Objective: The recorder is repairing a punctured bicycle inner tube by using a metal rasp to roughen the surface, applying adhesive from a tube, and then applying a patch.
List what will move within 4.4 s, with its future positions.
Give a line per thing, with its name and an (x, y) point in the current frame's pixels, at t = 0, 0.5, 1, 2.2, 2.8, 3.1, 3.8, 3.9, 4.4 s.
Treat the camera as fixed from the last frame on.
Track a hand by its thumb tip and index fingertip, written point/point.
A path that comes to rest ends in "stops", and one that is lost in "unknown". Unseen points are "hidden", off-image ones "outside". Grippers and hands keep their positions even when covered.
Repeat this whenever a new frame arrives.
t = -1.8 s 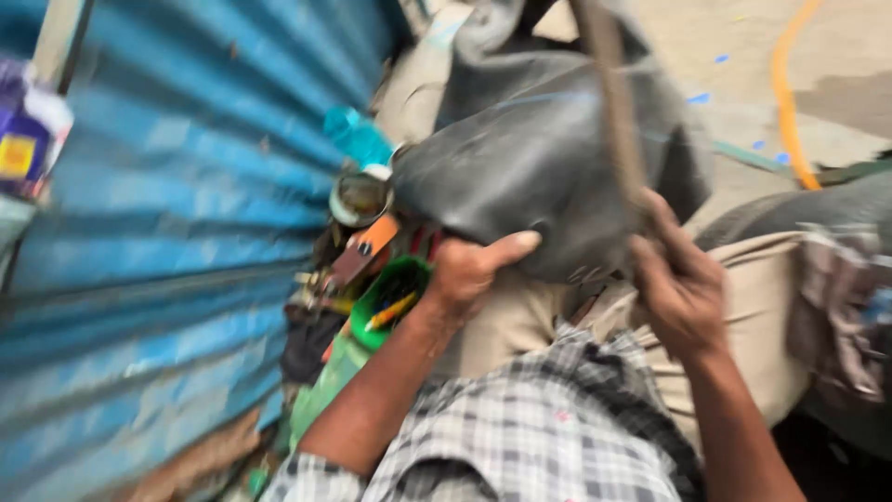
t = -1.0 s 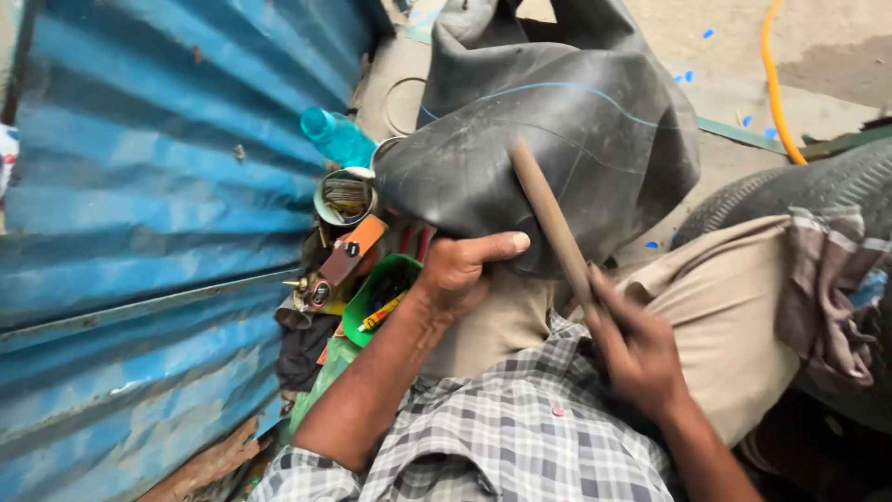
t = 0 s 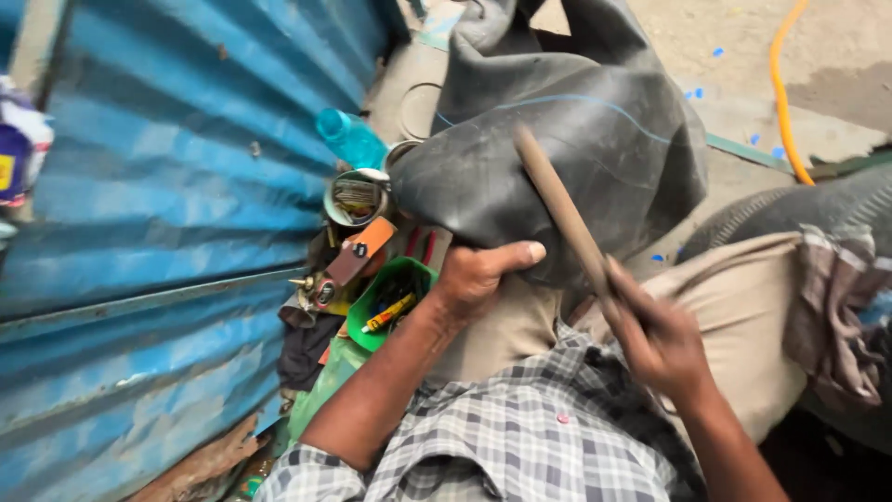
black rubber inner tube: (560, 139) (556, 139) (543, 136) (532, 136) (549, 140) (554, 132) (554, 134) (532, 142) (561, 129)
metal rasp: (569, 223) (554, 208) (596, 248) (562, 262) (526, 182) (616, 210) (515, 166) (533, 107) (476, 107)
left hand: (534, 250)/(533, 202) (530, 246)/(525, 206) (531, 253)/(518, 208) (520, 251)/(514, 204) (526, 250)/(523, 211) (528, 246)/(517, 199) (523, 250)/(518, 207) (523, 249)/(513, 202) (535, 254)/(531, 211)
right hand: (612, 294)/(611, 253) (605, 287)/(602, 245) (638, 338)/(642, 296) (599, 319)/(599, 278) (573, 283)/(574, 240) (626, 309)/(631, 266) (573, 265)/(578, 220) (582, 230)/(592, 182) (556, 220)/(559, 168)

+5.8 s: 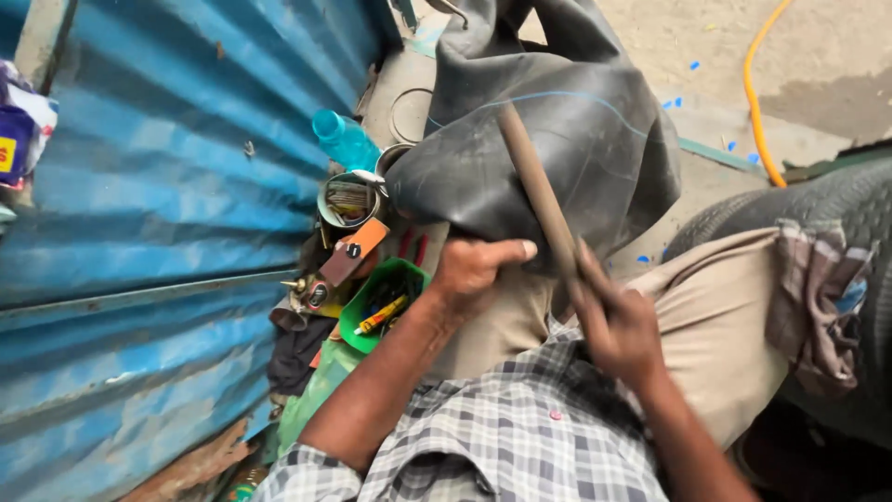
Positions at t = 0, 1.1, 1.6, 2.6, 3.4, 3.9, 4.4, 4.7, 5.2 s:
black rubber inner tube: (551, 134) (562, 139) (559, 135) (571, 143) (532, 132) (530, 132) (539, 137) (538, 133) (521, 132)
metal rasp: (544, 198) (510, 140) (504, 138) (512, 163) (607, 201) (593, 117) (598, 119) (500, 169) (510, 187)
left hand: (525, 253)/(524, 209) (519, 253)/(526, 213) (515, 252)/(521, 207) (512, 255)/(518, 218) (512, 253)/(504, 203) (506, 250)/(495, 202) (512, 252)/(501, 198) (508, 250)/(507, 208) (506, 253)/(505, 211)
right hand: (578, 295)/(580, 252) (561, 235)/(564, 189) (559, 228)/(561, 181) (560, 247)/(561, 201) (627, 279)/(632, 237) (609, 246)/(605, 200) (605, 240)/(609, 192) (552, 260)/(552, 213) (558, 280)/(556, 239)

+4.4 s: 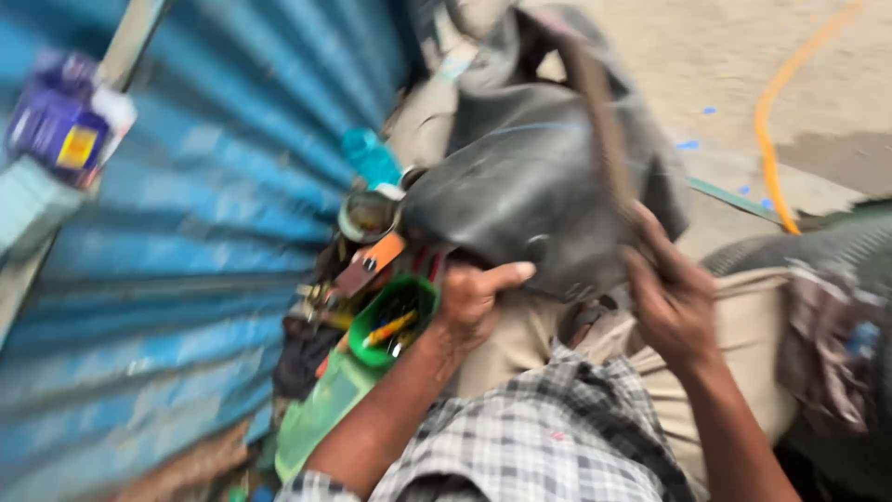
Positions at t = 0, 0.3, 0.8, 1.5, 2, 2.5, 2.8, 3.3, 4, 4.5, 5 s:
black rubber inner tube: (555, 165) (554, 161) (537, 160) (506, 160) (522, 166) (525, 149) (516, 158) (511, 157) (541, 164) (545, 154) (538, 152)
metal rasp: (610, 151) (517, 193) (525, 210) (498, 124) (517, 139) (469, 135) (519, 233) (498, 210) (577, 148) (568, 244) (562, 217)
left hand: (526, 272)/(516, 221) (522, 270)/(522, 230) (520, 273)/(520, 233) (512, 270)/(509, 221) (517, 270)/(515, 223) (503, 261)/(497, 217) (505, 260)/(501, 222) (497, 261)/(493, 224) (510, 264)/(506, 224) (510, 257)/(501, 214) (507, 257)/(495, 212)
right hand: (615, 264)/(620, 219) (564, 282)/(565, 237) (569, 301)/(568, 262) (566, 238)/(569, 189) (559, 241)/(564, 195) (534, 233)/(532, 187) (561, 311)/(559, 269) (552, 294)/(549, 252) (589, 233)/(599, 190) (600, 315)/(603, 275) (595, 290)/(594, 250)

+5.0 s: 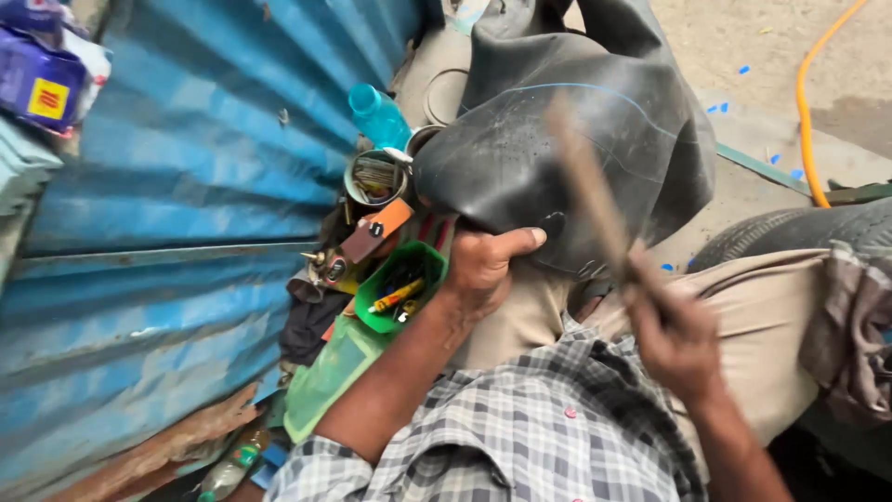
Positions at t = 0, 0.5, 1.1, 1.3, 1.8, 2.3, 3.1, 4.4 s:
metal rasp: (596, 202) (587, 209) (547, 195) (560, 103) (578, 89) (498, 108) (597, 240) (536, 148)
left hand: (533, 242)/(523, 192) (538, 242)/(531, 197) (533, 244)/(525, 193) (534, 242)/(533, 192) (541, 244)/(543, 198) (535, 242)/(543, 201) (529, 242)/(532, 198) (530, 248)/(536, 208)
right hand: (626, 284)/(629, 241) (623, 284)/(628, 238) (591, 278)/(592, 235) (605, 209)/(612, 162) (616, 208)/(625, 161) (580, 204)/(583, 154) (647, 292)/(643, 256) (586, 242)/(591, 198)

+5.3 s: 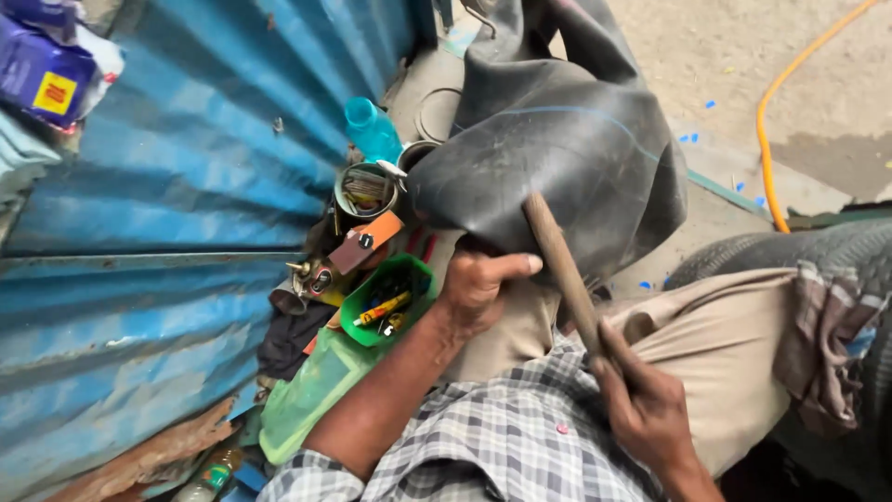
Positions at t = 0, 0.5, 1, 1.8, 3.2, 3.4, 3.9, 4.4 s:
black rubber inner tube: (560, 145) (547, 145) (553, 143) (576, 148) (579, 145) (571, 156) (575, 149) (566, 152)
metal rasp: (571, 286) (558, 275) (553, 259) (505, 133) (541, 186) (638, 144) (610, 145) (588, 127)
left hand: (536, 264)/(540, 221) (526, 260)/(529, 217) (528, 258)/(529, 219) (534, 268)/(537, 222) (536, 262)/(537, 217) (541, 264)/(529, 207) (543, 260)/(538, 211) (548, 258)/(544, 209)
right hand: (608, 344)/(613, 301) (596, 328)/(597, 288) (590, 331)/(594, 288) (569, 238)/(576, 188) (588, 275)/(595, 233) (629, 246)/(645, 205) (611, 261)/(624, 219) (616, 227)/(628, 179)

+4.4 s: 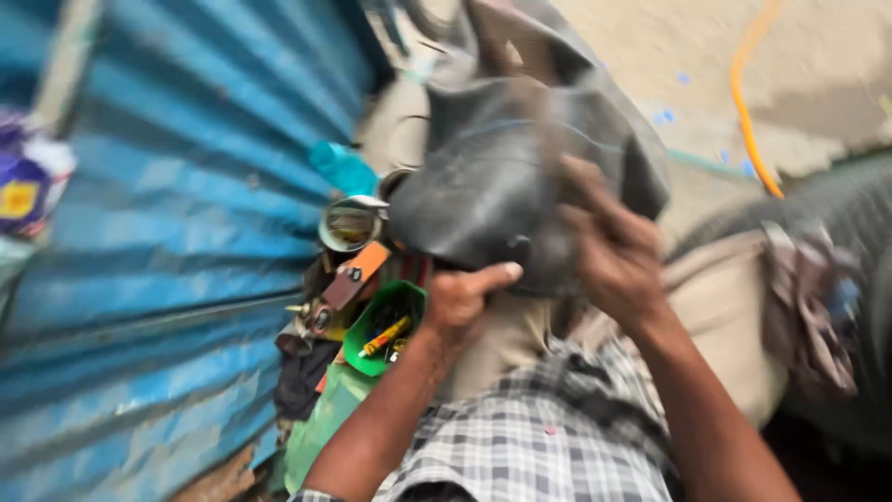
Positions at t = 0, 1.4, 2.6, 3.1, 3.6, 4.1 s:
black rubber inner tube: (527, 159) (550, 151) (539, 161) (539, 157) (529, 151) (538, 162)
metal rasp: (544, 132) (481, 154) (590, 130) (586, 131) (539, 110) (531, 107)
left hand: (524, 266)/(515, 217) (521, 268)/(518, 233) (516, 270)/(513, 223) (517, 272)/(518, 226) (516, 267)/(517, 224) (523, 275)/(526, 233)
right hand: (586, 226)/(591, 178) (543, 240)/(541, 195) (604, 230)/(610, 189) (606, 226)/(612, 181) (587, 215)/(589, 170) (587, 207)/(586, 165)

